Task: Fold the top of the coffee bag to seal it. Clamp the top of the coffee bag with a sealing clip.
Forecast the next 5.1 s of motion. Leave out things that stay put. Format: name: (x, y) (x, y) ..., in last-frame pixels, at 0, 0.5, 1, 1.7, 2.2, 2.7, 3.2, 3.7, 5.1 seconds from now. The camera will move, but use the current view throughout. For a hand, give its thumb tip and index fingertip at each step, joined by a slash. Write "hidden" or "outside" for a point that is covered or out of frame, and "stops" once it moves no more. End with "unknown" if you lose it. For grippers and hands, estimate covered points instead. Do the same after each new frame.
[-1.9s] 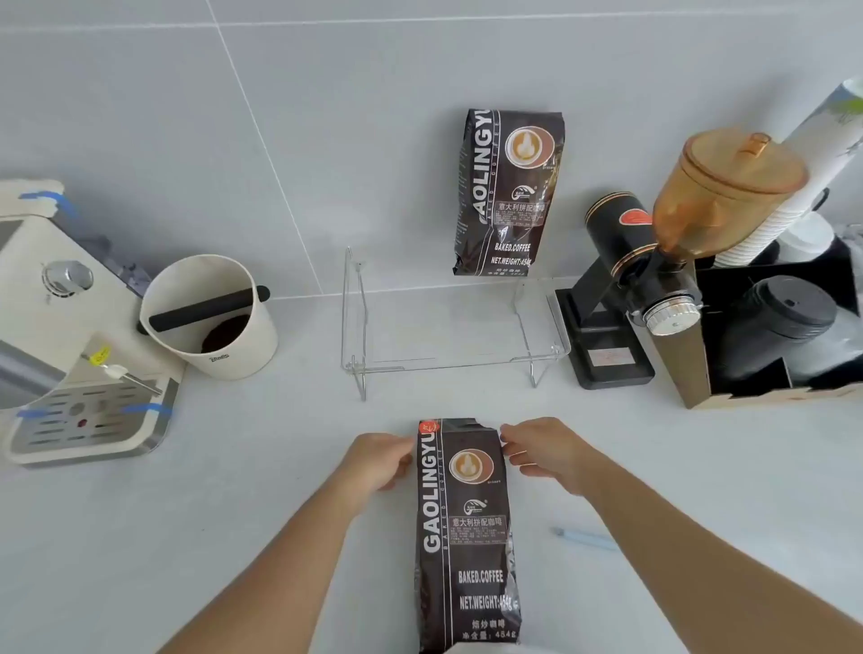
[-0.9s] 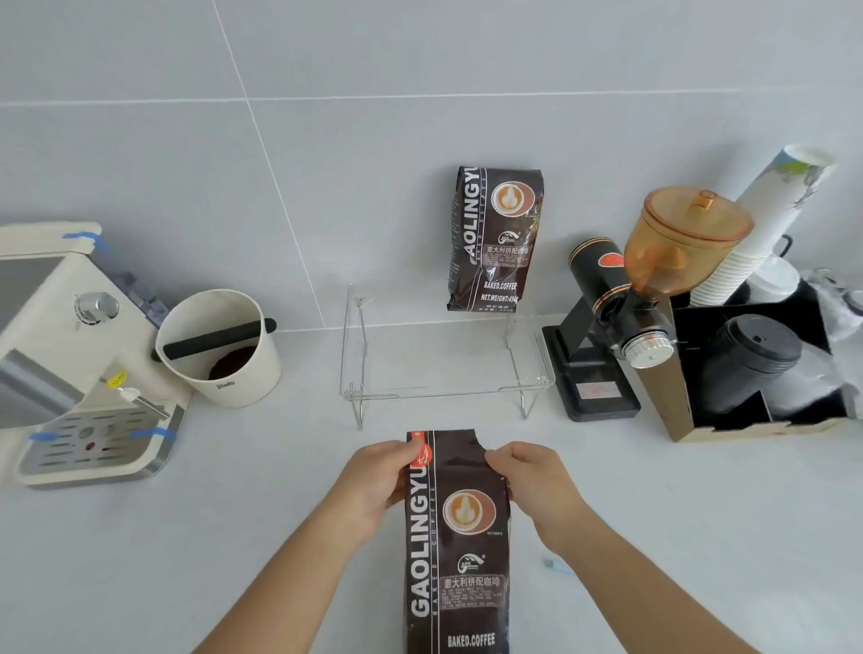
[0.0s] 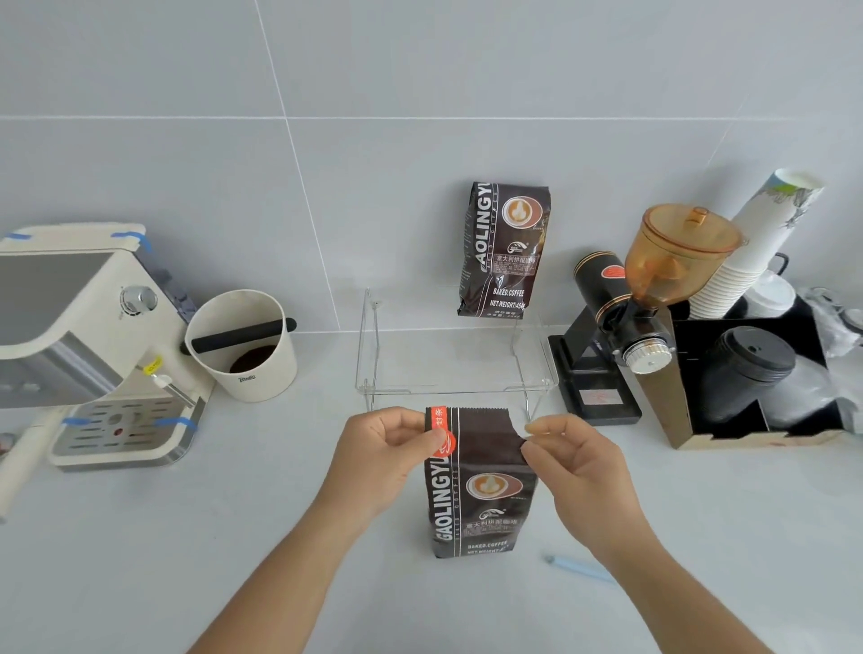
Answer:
dark brown coffee bag: (477, 491) (478, 501) (474, 500) (473, 515) (478, 508) (483, 509) (479, 506) (475, 498) (475, 509)
light blue sealing clip: (581, 568) (581, 568) (581, 568) (581, 568) (581, 568) (606, 550) (606, 523) (580, 450) (467, 453)
left hand: (444, 435)/(443, 428) (445, 441)/(453, 438) (436, 445)/(452, 433) (442, 473)/(455, 460) (434, 468)/(446, 469) (439, 476)/(447, 461) (430, 470)/(439, 463) (420, 459)/(437, 450) (421, 469)/(438, 458)
right hand: (524, 448)/(523, 437) (502, 450)/(491, 446) (493, 445)/(488, 439) (501, 474)/(481, 463) (541, 465)/(530, 456) (638, 560)/(632, 552) (639, 532)/(639, 543) (607, 448)/(610, 452) (520, 467)/(513, 449)

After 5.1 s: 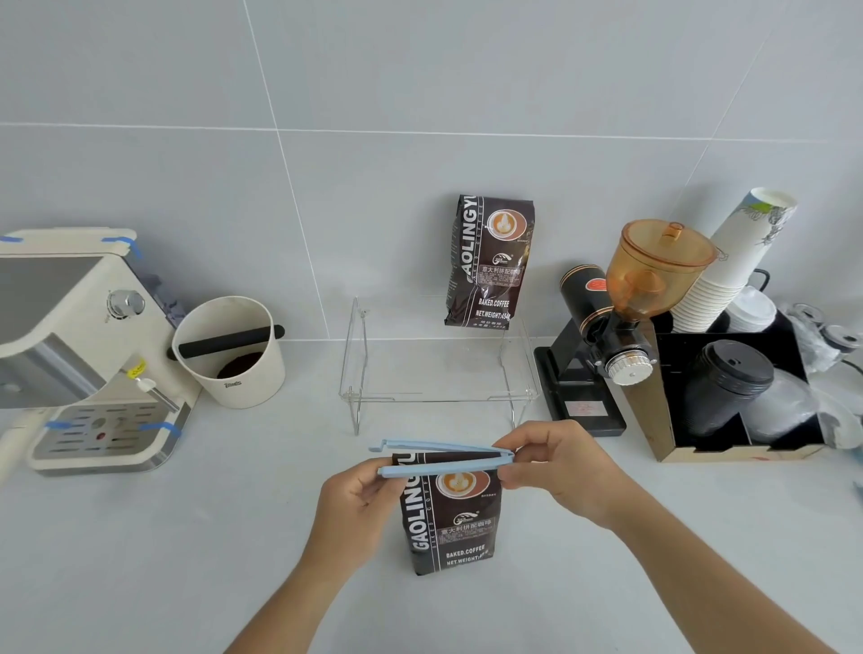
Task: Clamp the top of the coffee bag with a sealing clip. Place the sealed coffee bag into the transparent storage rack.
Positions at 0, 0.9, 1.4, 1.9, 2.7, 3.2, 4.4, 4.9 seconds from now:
dark brown coffee bag: (452, 516) (449, 517) (447, 519) (451, 520) (448, 501) (448, 489) (402, 251) (395, 262)
light blue sealing clip: (445, 460) (434, 467) (436, 469) (444, 471) (440, 446) (442, 434) (392, 184) (384, 201)
left hand: (400, 476)/(416, 465) (392, 481)/(393, 458) (392, 481)/(360, 482) (397, 478)/(364, 486) (415, 531)/(418, 494) (417, 513)/(425, 488) (369, 272)/(380, 245) (370, 275)/(380, 256)
right hand: (497, 475)/(491, 456) (496, 477)/(488, 463) (492, 473)/(486, 461) (494, 474)/(489, 463) (485, 509)/(473, 494) (489, 493)/(471, 484) (436, 266)/(418, 243) (418, 274)/(402, 248)

